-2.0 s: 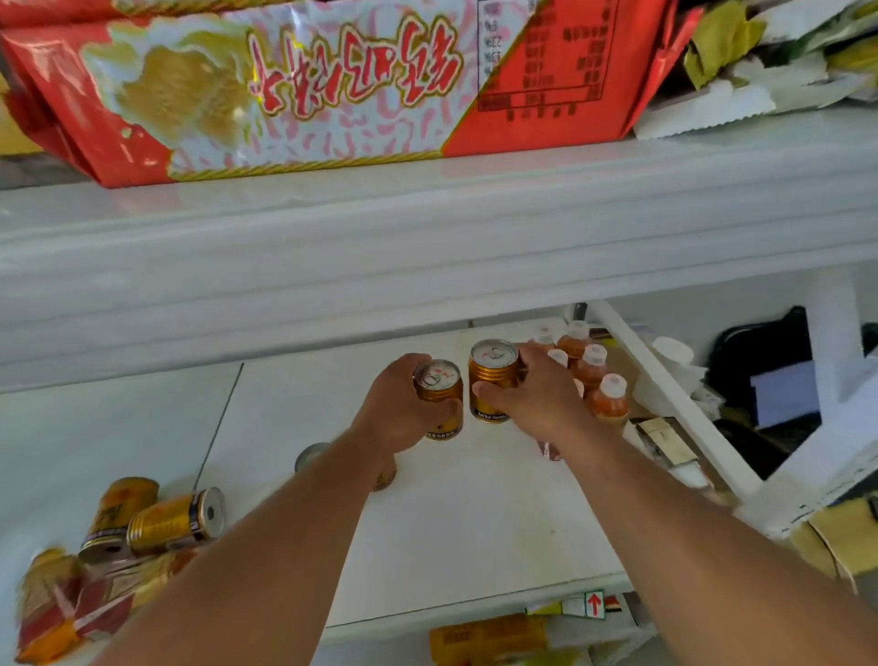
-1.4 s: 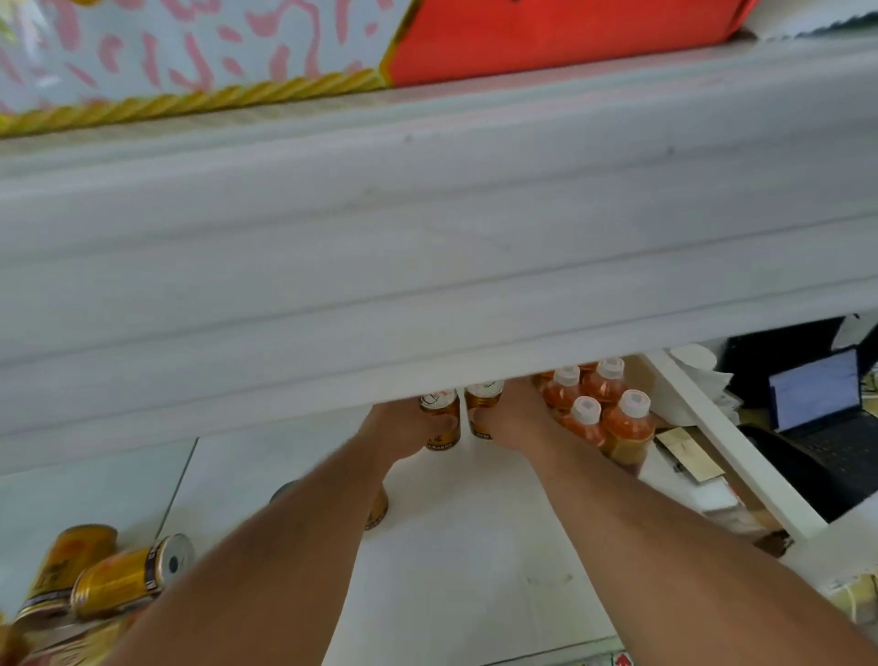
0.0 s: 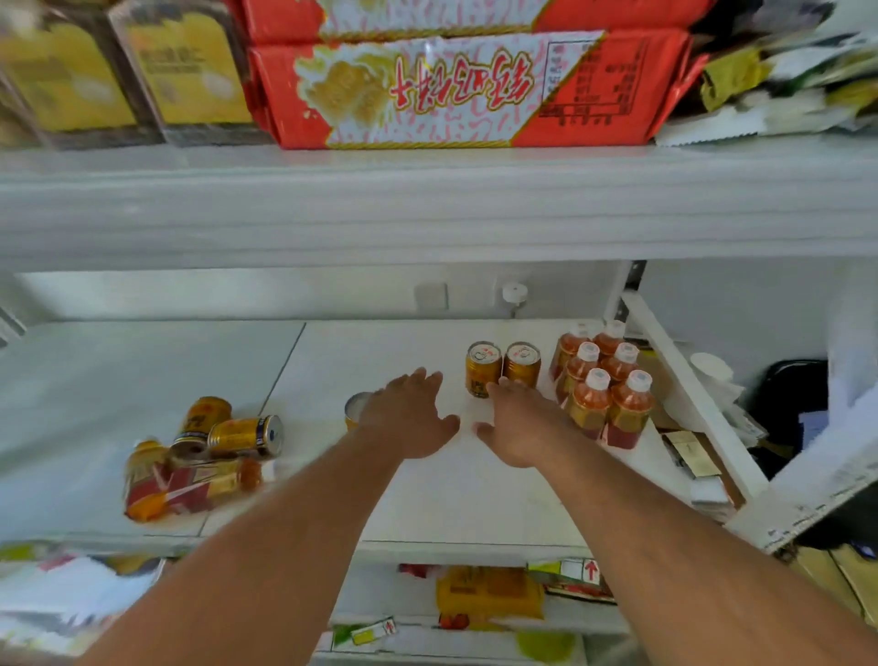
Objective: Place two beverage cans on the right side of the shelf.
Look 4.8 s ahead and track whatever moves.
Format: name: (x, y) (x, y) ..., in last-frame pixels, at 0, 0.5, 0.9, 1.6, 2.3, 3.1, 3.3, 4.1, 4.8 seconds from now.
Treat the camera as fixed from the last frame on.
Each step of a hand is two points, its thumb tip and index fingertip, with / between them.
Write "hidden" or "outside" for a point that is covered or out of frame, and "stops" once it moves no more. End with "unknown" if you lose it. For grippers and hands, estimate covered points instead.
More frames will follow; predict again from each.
gold beverage can: (358, 409) (358, 409) (358, 409) (358, 409) (366, 418) (364, 417) (366, 419) (384, 555) (461, 637)
gold beverage can: (412, 419) (412, 419) (412, 419) (412, 419) (403, 410) (406, 399) (415, 403) (472, 552) (575, 647)
left hand: (458, 411)/(437, 364) (428, 522)/(401, 455) (349, 550)/(333, 473) (332, 508)/(313, 439) (371, 443)/(344, 390) (365, 436)/(359, 396) (368, 440)/(363, 396) (395, 609)/(383, 529) outside/(462, 592)
right hand: (473, 423)/(490, 380) (448, 508)/(467, 451) (388, 535)/(424, 472) (365, 493)/(407, 443) (389, 431)/(434, 385) (389, 416)/(413, 379) (396, 418)/(418, 379) (446, 578)/(482, 496) outside/(585, 573)

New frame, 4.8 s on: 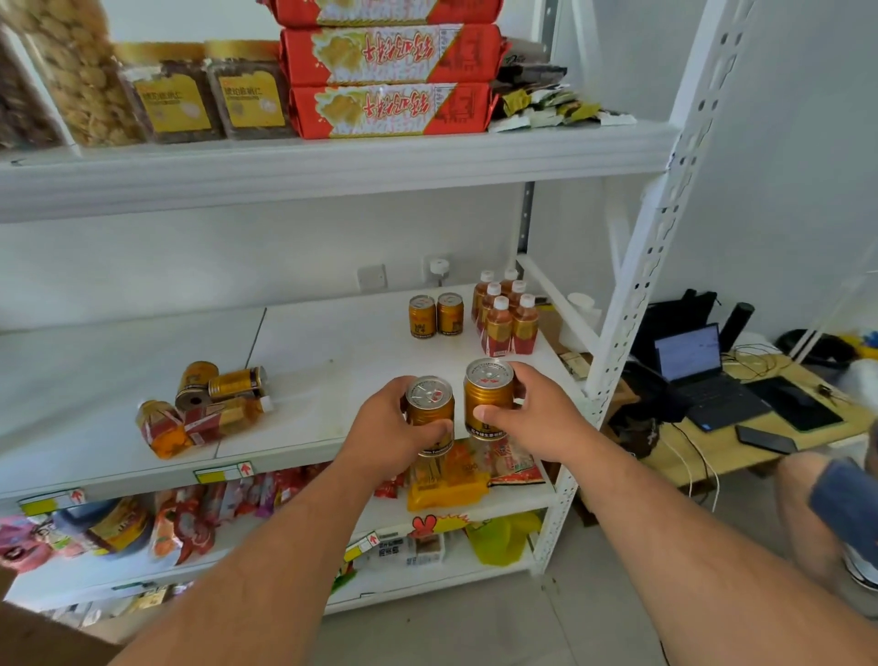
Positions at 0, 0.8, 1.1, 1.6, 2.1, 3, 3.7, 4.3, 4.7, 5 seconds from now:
gold beverage can: (429, 413) (440, 350) (429, 339) (424, 336) stops
gold beverage can: (490, 398) (481, 329) (466, 322) (458, 326) stops
left hand: (450, 422)/(426, 382) (456, 353)/(438, 325) (442, 343)/(429, 318) (436, 338)/(423, 316) (439, 334)/(426, 312) (403, 346)/(385, 321) (356, 423)/(331, 390) (198, 483)/(181, 451) (198, 439)/(179, 416) (189, 406)/(183, 393)
right hand: (475, 409)/(491, 365) (471, 335)/(479, 303) (456, 330)/(466, 304) (451, 332)/(462, 310) (447, 336)/(459, 313) (415, 350)/(424, 320) (370, 413)/(379, 373) (227, 470)/(253, 414) (222, 422)/(243, 379) (223, 395)/(242, 363)

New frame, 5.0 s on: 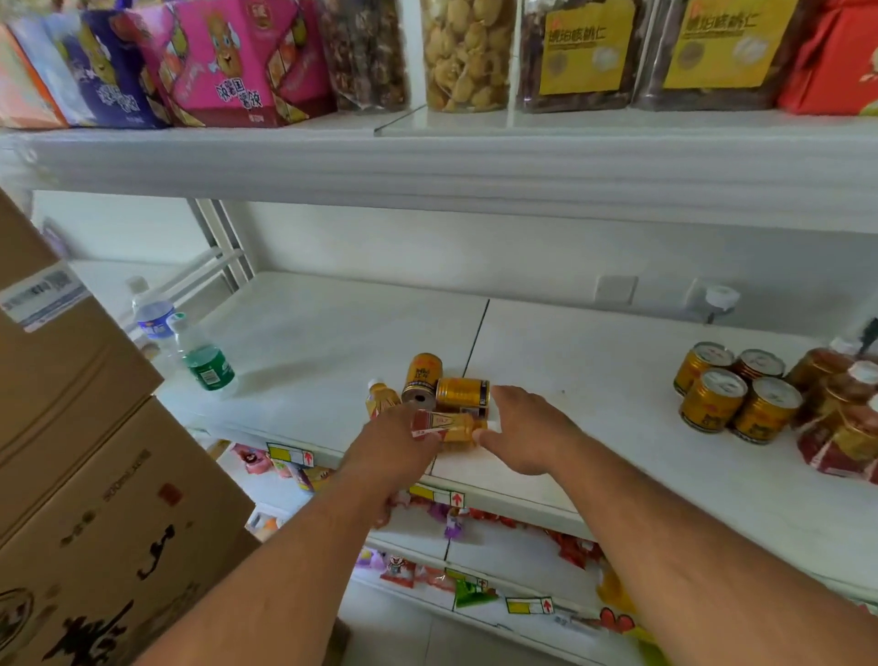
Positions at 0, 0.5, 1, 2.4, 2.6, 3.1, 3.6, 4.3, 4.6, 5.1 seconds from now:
gold beverage can: (423, 379) (423, 379) (423, 381) (553, 378) (571, 400) (570, 532) outside outside (875, 500) (815, 432)
gold beverage can: (462, 394) (462, 394) (462, 396) (621, 415) (647, 448) (674, 612) outside outside outside outside
left hand: (438, 434)/(428, 409) (420, 357)/(405, 346) (438, 368)/(413, 370) (573, 388)/(546, 344) (595, 415)/(564, 359) (597, 574)/(563, 476) outside/(715, 593) outside outside/(868, 446) (869, 452)/(801, 391)
right hand: (474, 431)/(492, 389) (458, 390)/(469, 354) (453, 403)/(462, 371) (605, 428)/(622, 393) (625, 468)/(645, 426) (640, 639)/(683, 575) outside outside outside outside

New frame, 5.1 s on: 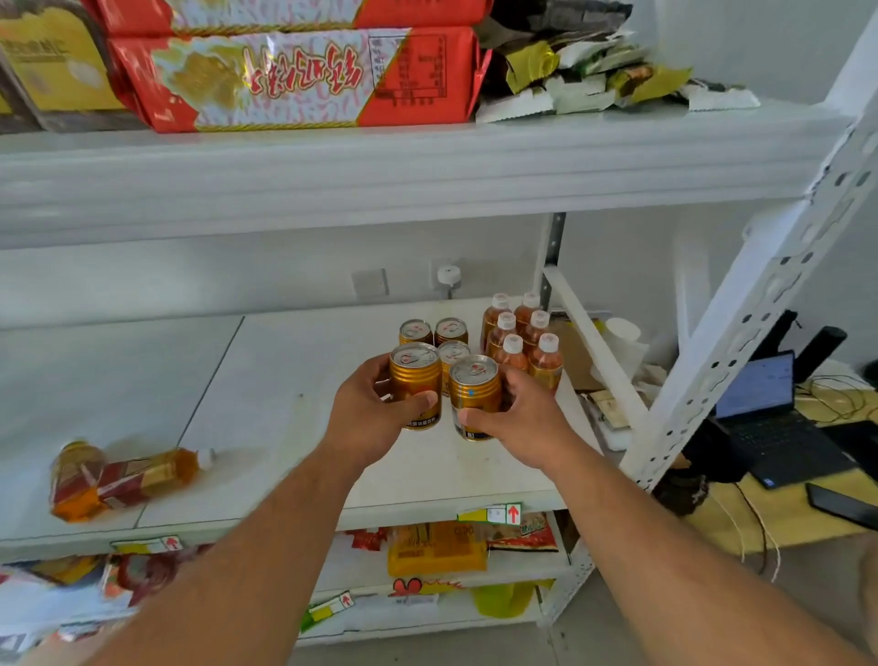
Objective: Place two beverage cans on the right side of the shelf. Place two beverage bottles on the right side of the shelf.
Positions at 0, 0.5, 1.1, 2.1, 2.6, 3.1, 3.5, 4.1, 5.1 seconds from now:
gold beverage can: (475, 397) (463, 388) (455, 394) stops
amber tea bottle with white cap: (77, 481) (77, 481) (77, 481) (77, 481) (77, 481) (77, 481) (77, 481) (91, 476) (101, 428)
amber tea bottle with white cap: (151, 477) (151, 477) (151, 477) (151, 477) (151, 477) (151, 477) (151, 477) (145, 471) (153, 413)
left hand: (434, 394)/(402, 354) (428, 405)/(408, 371) (428, 415)/(406, 382) (377, 536)/(342, 471) outside/(143, 604) outside (28, 599)/(18, 536) (54, 466)/(37, 494) (64, 428)/(57, 413)
right hand: (458, 419)/(474, 373) (444, 404)/(462, 366) (439, 414)/(457, 376) (402, 524)/(415, 456) outside/(254, 559) outside/(113, 587) (74, 581)/(130, 517) (119, 463)/(145, 474) (110, 413)/(152, 401)

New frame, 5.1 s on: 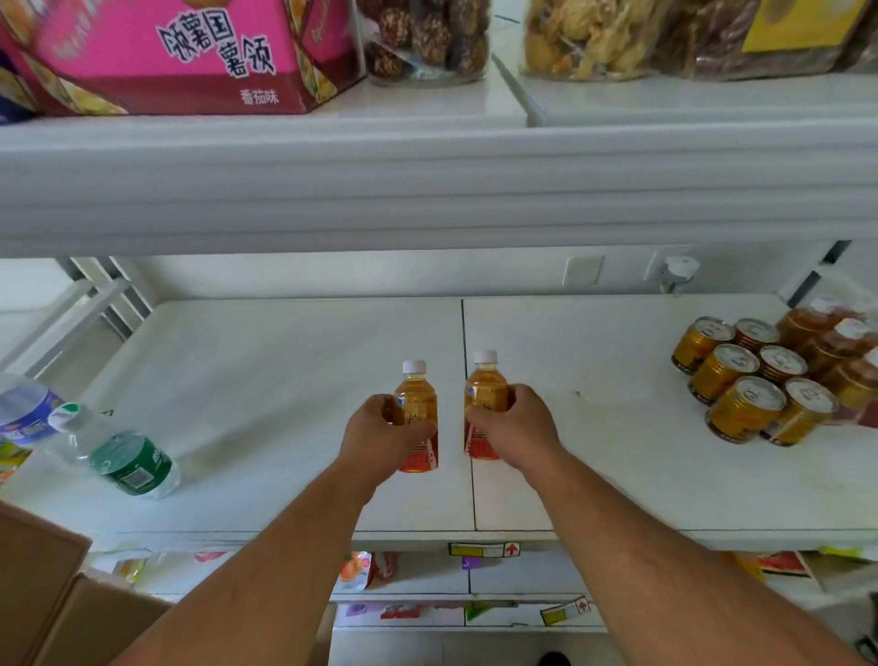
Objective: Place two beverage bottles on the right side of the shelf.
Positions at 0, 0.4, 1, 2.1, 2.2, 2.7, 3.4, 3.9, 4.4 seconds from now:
amber tea bottle with white cap: (416, 419) (488, 418) (631, 523) outside outside outside (875, 434) (845, 424) (828, 423)
amber tea bottle with white cap: (486, 408) (574, 394) (781, 523) outside outside outside outside outside outside
left hand: (429, 422)/(407, 404) (517, 441)/(487, 401) (732, 602)/(680, 533) outside outside outside outside outside outside/(873, 418)
right hand: (466, 408)/(489, 396) (561, 399)/(574, 377) (783, 545)/(790, 517) outside outside outside outside outside outside

